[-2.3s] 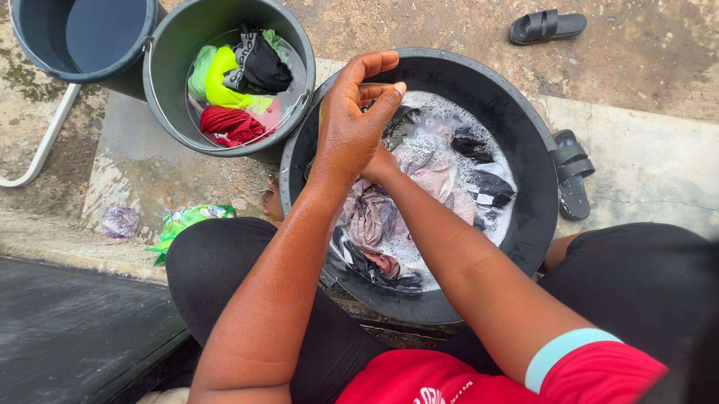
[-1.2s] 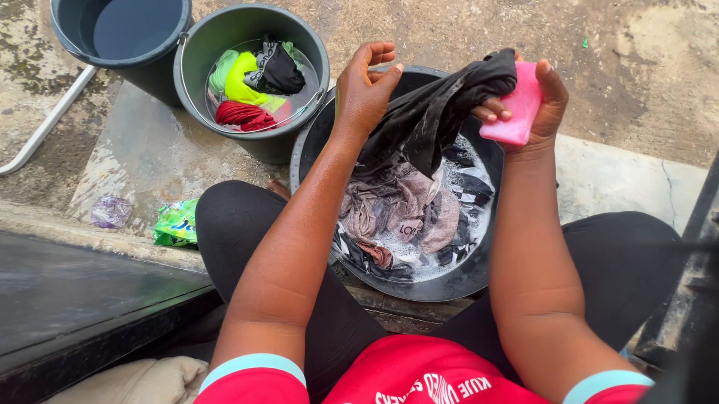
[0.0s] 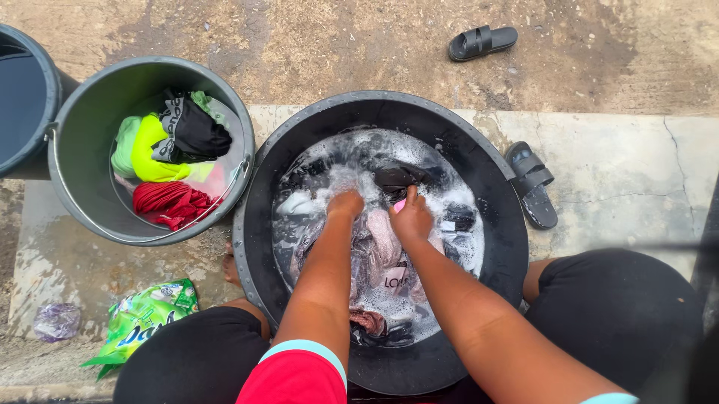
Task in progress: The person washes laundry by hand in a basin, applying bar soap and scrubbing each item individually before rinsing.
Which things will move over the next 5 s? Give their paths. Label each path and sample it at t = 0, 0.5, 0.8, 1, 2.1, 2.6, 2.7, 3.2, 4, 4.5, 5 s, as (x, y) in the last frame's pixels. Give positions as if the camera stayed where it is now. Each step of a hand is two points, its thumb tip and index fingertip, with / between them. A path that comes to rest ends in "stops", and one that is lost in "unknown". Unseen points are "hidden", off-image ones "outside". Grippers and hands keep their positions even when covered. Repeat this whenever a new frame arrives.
dark grey garment: (395, 180) (376, 182) (374, 218) (373, 240) (313, 248) (367, 247) (374, 262) (386, 273) (364, 281) (377, 238) (384, 238)
pink soap bar: (400, 206) (417, 195) (359, 256) (393, 232) (392, 253) hidden hidden hidden hidden (332, 329) (332, 329)
left hand: (356, 197)/(354, 195) (384, 197)/(365, 182) (355, 193)/(360, 194) (352, 204)/(367, 206) (262, 221)/(269, 201) (347, 226)/(352, 210) (347, 221)/(359, 214) (368, 227)/(386, 223) (336, 224)/(361, 212) (352, 214)/(357, 206) (364, 217)/(379, 213)
right hand: (392, 208)/(413, 187) (397, 192)/(401, 184) (347, 271)/(350, 244) (368, 229)/(378, 222) (388, 215)/(392, 214) (395, 204)/(376, 197) (381, 224)/(384, 199) (418, 213)/(381, 222) (336, 367)/(336, 311) (393, 258)/(398, 217) (399, 218)/(410, 219)

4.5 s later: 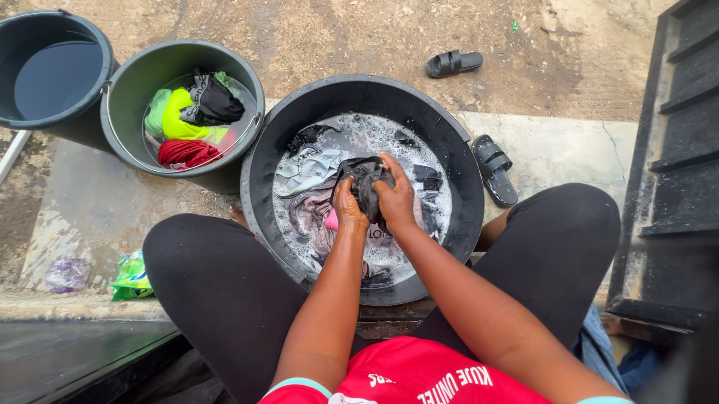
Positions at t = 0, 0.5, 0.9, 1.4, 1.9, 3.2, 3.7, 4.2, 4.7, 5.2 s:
dark grey garment: (365, 185) (371, 187) (363, 192) (380, 151) (344, 187) (367, 193) (376, 186) (380, 220) (329, 133) (328, 149)
left hand: (346, 175)/(350, 171) (356, 174)/(367, 171) (352, 176)/(362, 175) (403, 175)/(396, 173) (342, 176)/(356, 182) (365, 173)/(370, 179) (361, 174)/(370, 183) (352, 168)/(359, 172) (277, 129)/(280, 117) (317, 150)/(301, 140)
right hand: (377, 185)/(381, 155) (382, 162)/(391, 167) (367, 163)/(382, 173) (387, 153)/(387, 116) (358, 193)/(360, 185) (374, 170)/(387, 169) (385, 189)/(378, 180) (366, 156)/(376, 169) (380, 159)/(378, 156) (350, 232)/(335, 207)

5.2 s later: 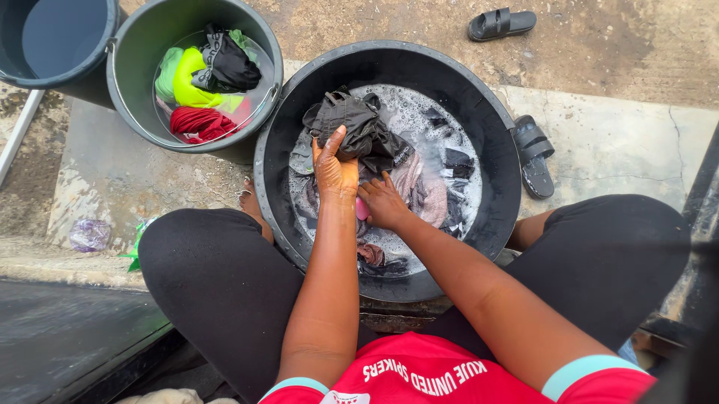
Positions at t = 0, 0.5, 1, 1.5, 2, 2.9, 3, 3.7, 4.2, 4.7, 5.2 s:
dark grey garment: (354, 129) (365, 138) (366, 138) (367, 136) (413, 150) (360, 168) (346, 153) (329, 124) (397, 145) (402, 180) (382, 191)
pink soap bar: (362, 208) (423, 172) (414, 166) (406, 161) (405, 167) (399, 195) (422, 199) (340, 290) stops
left hand: (342, 131)/(325, 117) (385, 198)/(378, 179) (381, 198)/(381, 178) (383, 189)/(379, 172) (398, 140)/(421, 147) (345, 140)/(360, 135) (314, 124)/(331, 114) (297, 115)/(314, 99) (370, 137)/(382, 125) (399, 152)/(394, 143) (359, 159)/(378, 149)
right hand: (372, 214)/(357, 187) (413, 185)/(430, 162) (407, 190)/(415, 177) (410, 184)/(414, 167) (435, 121)/(421, 121) (362, 169)/(376, 156) (398, 147)/(406, 150) (358, 191)/(357, 197) (435, 131)/(411, 129) (414, 153)/(423, 148) (404, 209)/(388, 177)

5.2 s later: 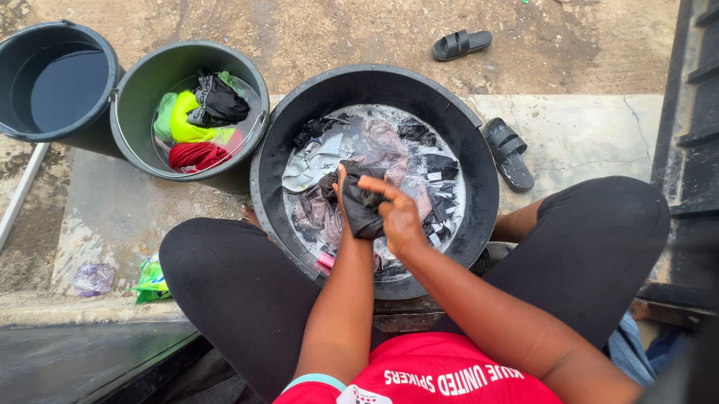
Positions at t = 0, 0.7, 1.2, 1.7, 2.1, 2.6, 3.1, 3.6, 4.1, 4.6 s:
dark grey garment: (362, 200) (363, 189) (374, 175) (378, 192) (382, 187) (385, 188) (371, 197) (388, 186) (404, 155) (354, 202)
left hand: (338, 175)/(356, 166) (357, 172)/(368, 167) (343, 162)/(360, 155) (354, 172)/(373, 166) (356, 174)/(370, 165) (352, 171)/(369, 164) (351, 173)/(365, 172) (356, 147)/(375, 137) (384, 155)/(359, 139) (339, 171)/(360, 164)
right hand: (382, 211)/(363, 182) (348, 242)/(343, 224) (368, 186)/(391, 164) (365, 243)/(367, 226) (379, 160)/(398, 157) (390, 146)/(404, 147) (375, 161)/(384, 166) (368, 195)/(371, 129) (396, 150)/(409, 124) (338, 272)/(340, 247)

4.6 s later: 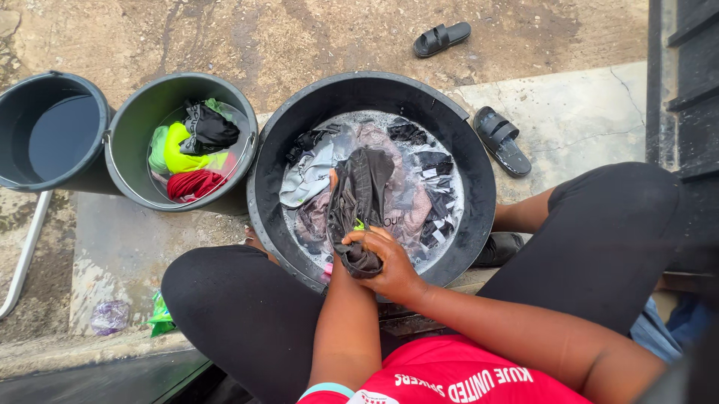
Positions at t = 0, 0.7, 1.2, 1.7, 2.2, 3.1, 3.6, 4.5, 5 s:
dark grey garment: (359, 204) (357, 194) (371, 191) (364, 168) (348, 168) (362, 203) (380, 200) (377, 141) (385, 155)
left hand: (343, 175)/(362, 166) (346, 173)/(361, 167) (351, 178)/(360, 175) (383, 204)/(365, 170) (370, 203)/(360, 179) (345, 184)/(366, 180) (365, 177)/(375, 183) (347, 170)/(346, 171) (376, 188)/(375, 190)
right hand: (351, 275)/(350, 250) (356, 263)/(345, 234) (365, 160)/(376, 161) (389, 200)/(391, 172) (383, 199)/(391, 188) (345, 181)/(355, 177) (370, 175)/(384, 171) (390, 133)/(393, 105) (426, 134)/(430, 112)

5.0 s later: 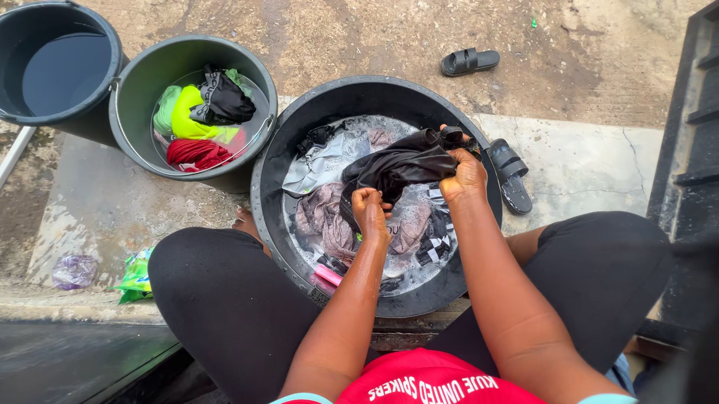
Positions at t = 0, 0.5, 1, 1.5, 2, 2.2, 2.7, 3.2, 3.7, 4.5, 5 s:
dark grey garment: (399, 166) (361, 174) (376, 183) (376, 165) (366, 161) (362, 163) (374, 168) (380, 182) (383, 186) (359, 180) (364, 180)
left hand: (381, 197)/(379, 199) (367, 177)/(376, 175) (381, 176)/(389, 181) (354, 177)/(338, 172) (372, 190)/(354, 179) (372, 193)/(354, 182) (379, 187)/(376, 187) (364, 175)/(378, 173) (380, 164)/(389, 169) (382, 210)/(374, 187) (375, 182)/(376, 183)
right hand: (445, 155)/(455, 134) (359, 190)/(365, 185) (380, 166)/(392, 161) (408, 169)/(426, 163) (389, 213)/(386, 180) (391, 219)/(389, 195) (406, 178)/(394, 166) (381, 151)/(391, 149) (388, 147)/(401, 154) (396, 210)/(398, 200) (393, 191)/(392, 178)

